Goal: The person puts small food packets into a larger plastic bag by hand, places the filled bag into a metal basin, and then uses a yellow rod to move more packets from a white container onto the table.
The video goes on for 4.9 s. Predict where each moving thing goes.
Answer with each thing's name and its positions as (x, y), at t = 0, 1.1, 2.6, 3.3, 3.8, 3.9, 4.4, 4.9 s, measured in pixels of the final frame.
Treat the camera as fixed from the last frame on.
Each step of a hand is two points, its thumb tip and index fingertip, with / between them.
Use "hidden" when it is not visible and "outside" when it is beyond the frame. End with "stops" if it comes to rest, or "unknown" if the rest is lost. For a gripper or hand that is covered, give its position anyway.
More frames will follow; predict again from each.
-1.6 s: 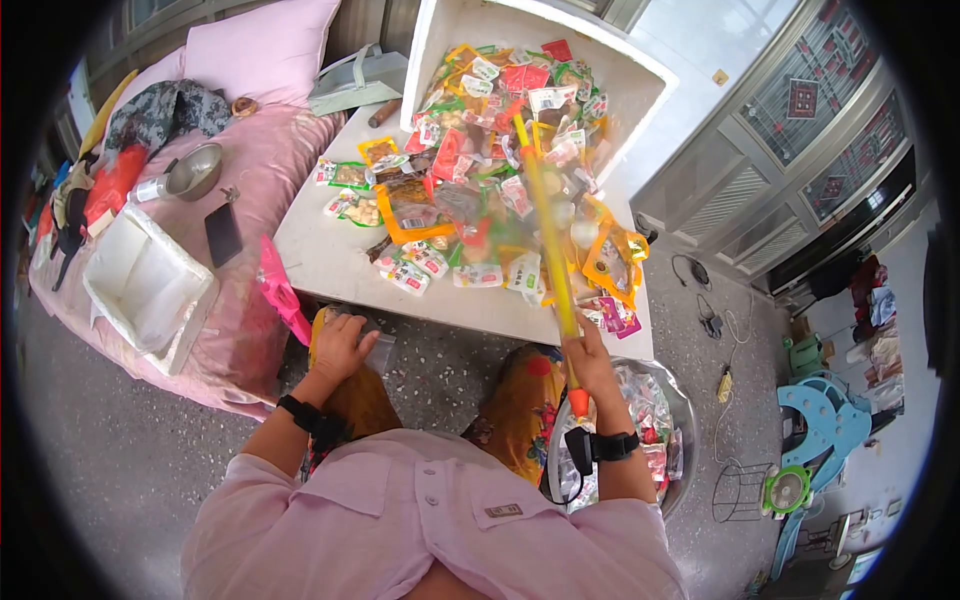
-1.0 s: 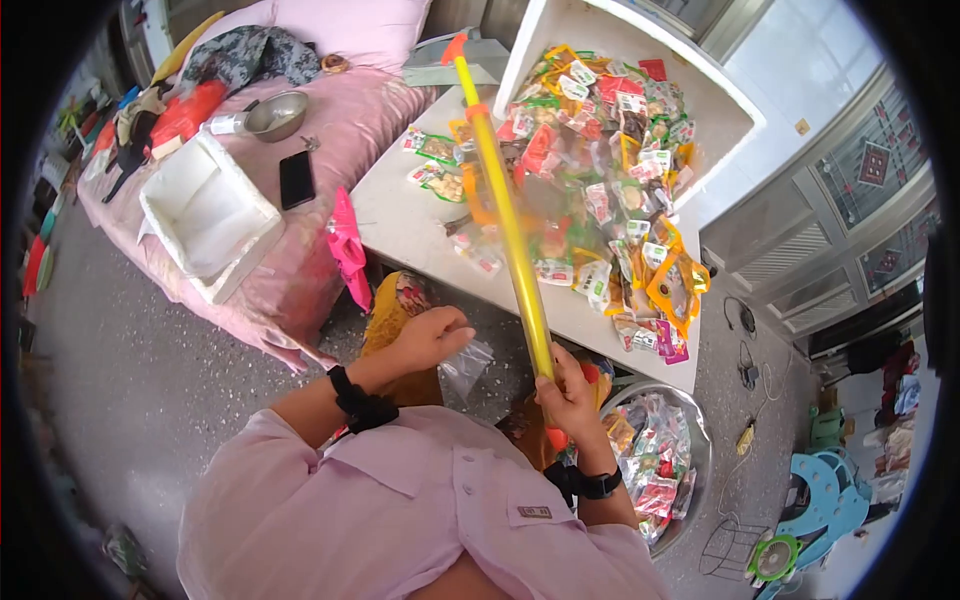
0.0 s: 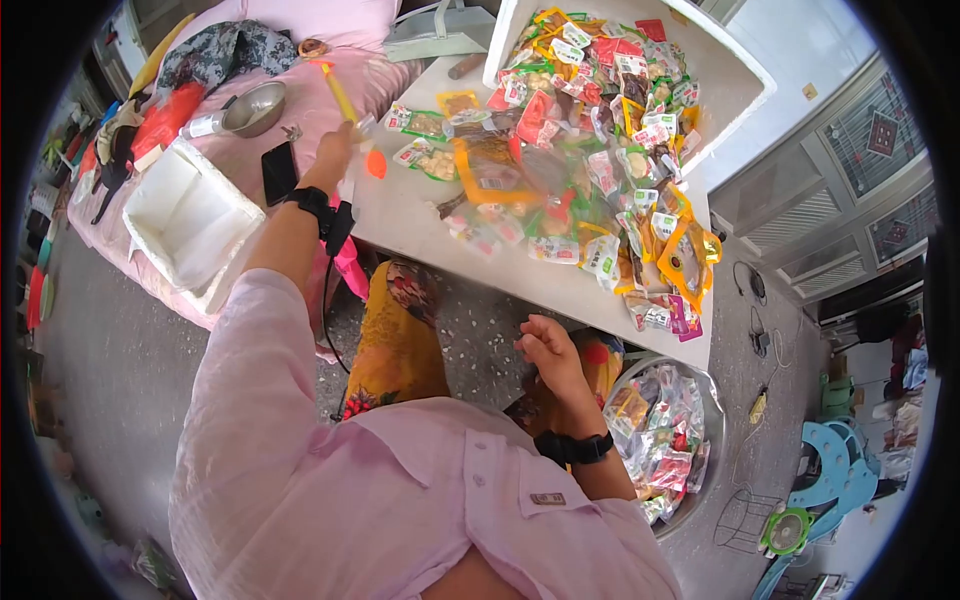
clear plastic bag: hidden (454, 264) (434, 289) (404, 206) (399, 225) stops
large red food packet: hidden hidden hidden hidden hidden hidden (669, 207) (742, 435)
left hand: (353, 125)/(355, 137) (464, 323)/(462, 319) (474, 333)/(472, 327) (438, 261)/(443, 254) (453, 257)/(454, 253) (453, 257)/(454, 252) (453, 254)/(455, 246) (457, 254)/(460, 245)
right hand: (524, 342)/(528, 318) (476, 318)/(473, 306) (480, 322)/(476, 315) (466, 241)/(471, 234) (538, 191)/(544, 182) (548, 185)/(552, 179) (718, 239)/(713, 228) (747, 456)/(748, 448)

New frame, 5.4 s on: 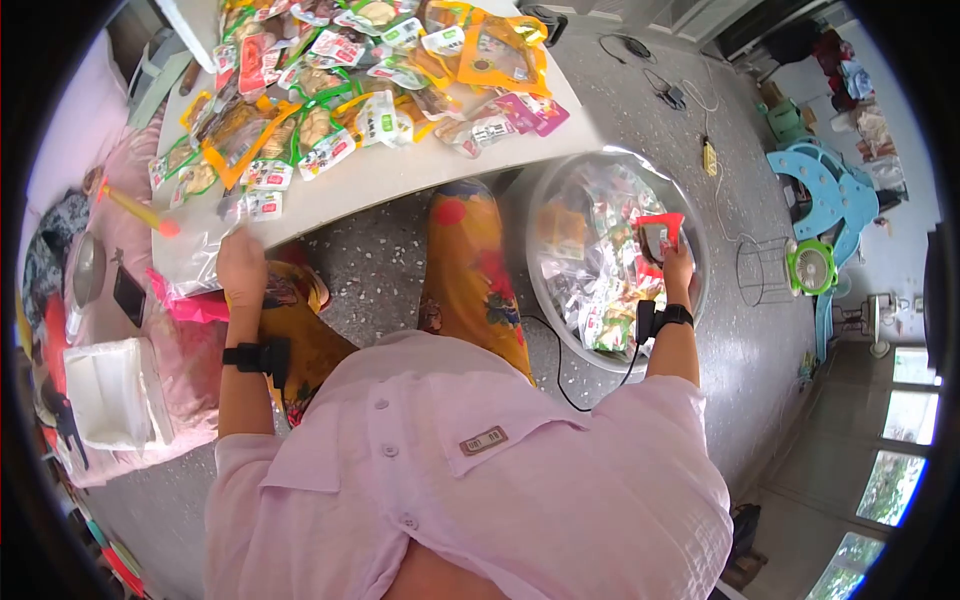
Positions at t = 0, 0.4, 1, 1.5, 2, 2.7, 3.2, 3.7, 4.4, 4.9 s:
large red food packet: (657, 244) (617, 223) stops
large orange food packet: (245, 136) (245, 136) (235, 136) (219, 94) (599, 133) (683, 266) (618, 279) stops
orange-bordered food packet: (502, 55) (502, 55) (502, 55) (502, 55) (502, 55) (502, 55) (502, 55) (495, 43) (587, 20) (703, 161)
right hand: (668, 249)/(671, 250) (580, 158)/(582, 151) (253, 145)/(243, 137) (244, 46)/(253, 43) (703, 139)/(686, 135) (691, 268)/(693, 271) (591, 132)/(597, 122) (490, 83)/(486, 67) (639, 8)/(637, 9) (748, 179)/(744, 175)

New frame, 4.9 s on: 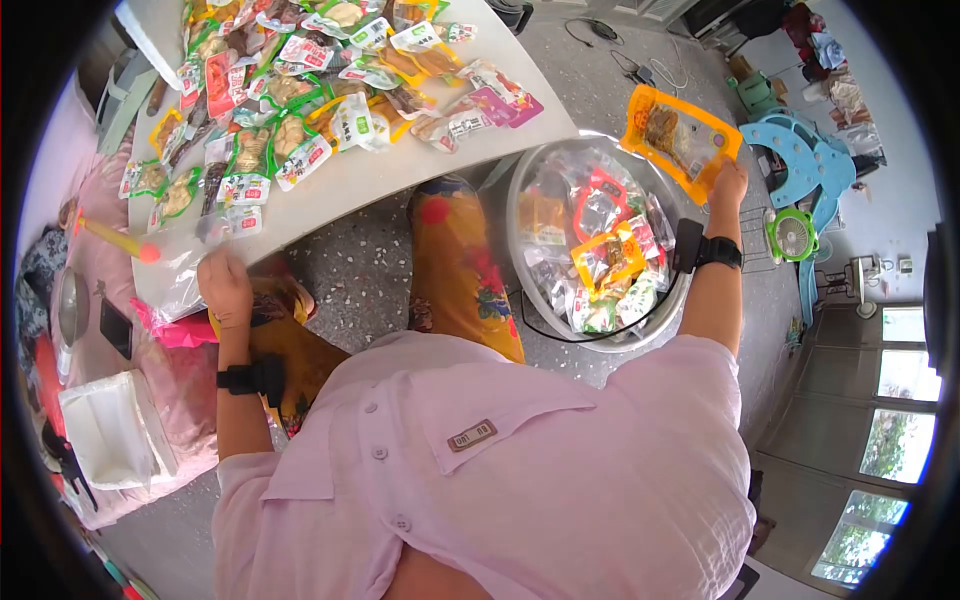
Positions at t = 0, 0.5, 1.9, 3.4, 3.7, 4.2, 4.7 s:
orange-bordered food packet: (679, 141) (658, 273) (627, 195) (617, 192) stops
right hand: (725, 156)/(721, 152) (681, 288)/(680, 287) (666, 192)/(665, 189) (223, 102)/(225, 93) (219, 108)/(222, 103) (283, 39)/(307, 11) (278, 98)/(295, 66)

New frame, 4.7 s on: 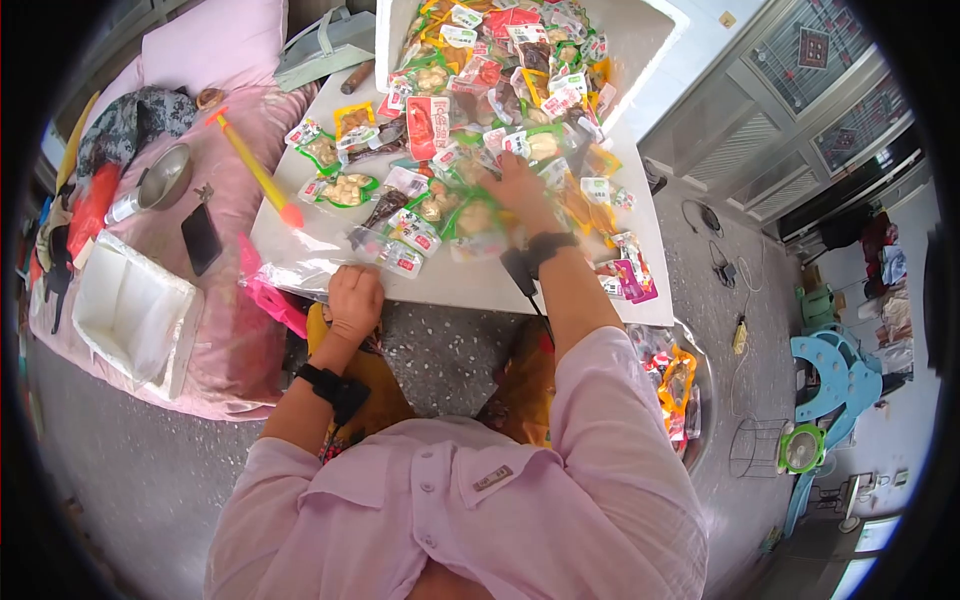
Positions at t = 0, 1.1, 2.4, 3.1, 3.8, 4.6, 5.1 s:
clear plastic bag: (306, 262) (307, 273) (295, 283) (296, 281) (295, 282) (298, 281) (303, 282)
green packet with pale food: (473, 168) (473, 168) (473, 168) (473, 168) (473, 168) (469, 170) (468, 204)
left hand: (375, 284)/(376, 272) (364, 290)/(362, 283) (349, 307)/(347, 304) stops
right hand: (482, 178)/(504, 159) (422, 272)/(424, 257) (419, 253)/(425, 233) (400, 237)/(416, 207) (403, 234)/(422, 200) (415, 218)/(423, 207) (508, 212)/(504, 205)

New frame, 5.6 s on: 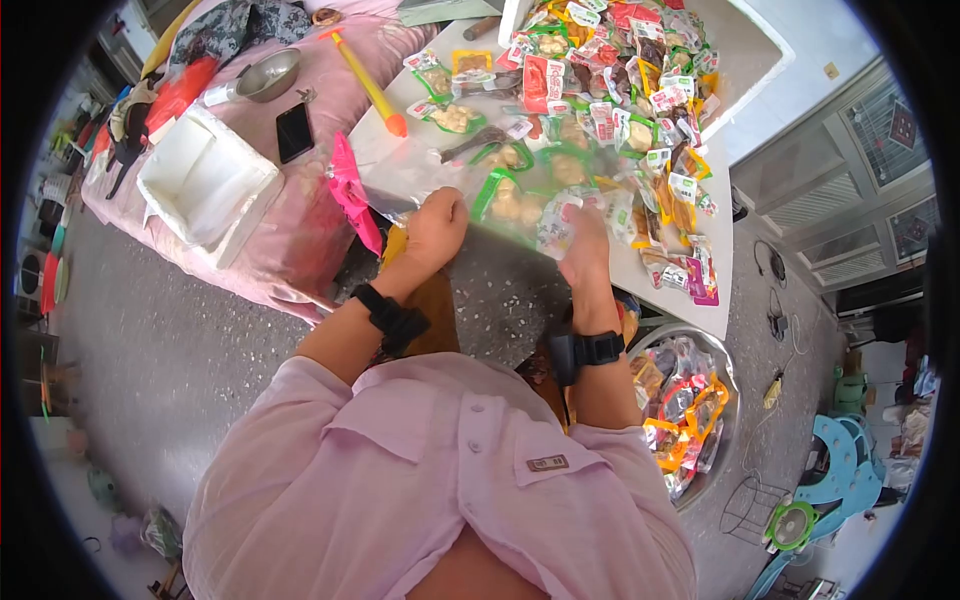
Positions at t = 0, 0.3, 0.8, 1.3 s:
clear plastic bag: (402, 183) (417, 193) (418, 215) (431, 207)
green packet with pale food: (525, 211) (523, 235) (508, 227) (450, 205)
left hand: (459, 204)/(457, 201) (471, 214)/(467, 211) (482, 229)/(478, 225) (496, 239)/(497, 233)
right hand: (573, 206)/(569, 196) (561, 219)/(555, 210) (545, 224)/(540, 219) (502, 219)/(495, 212)

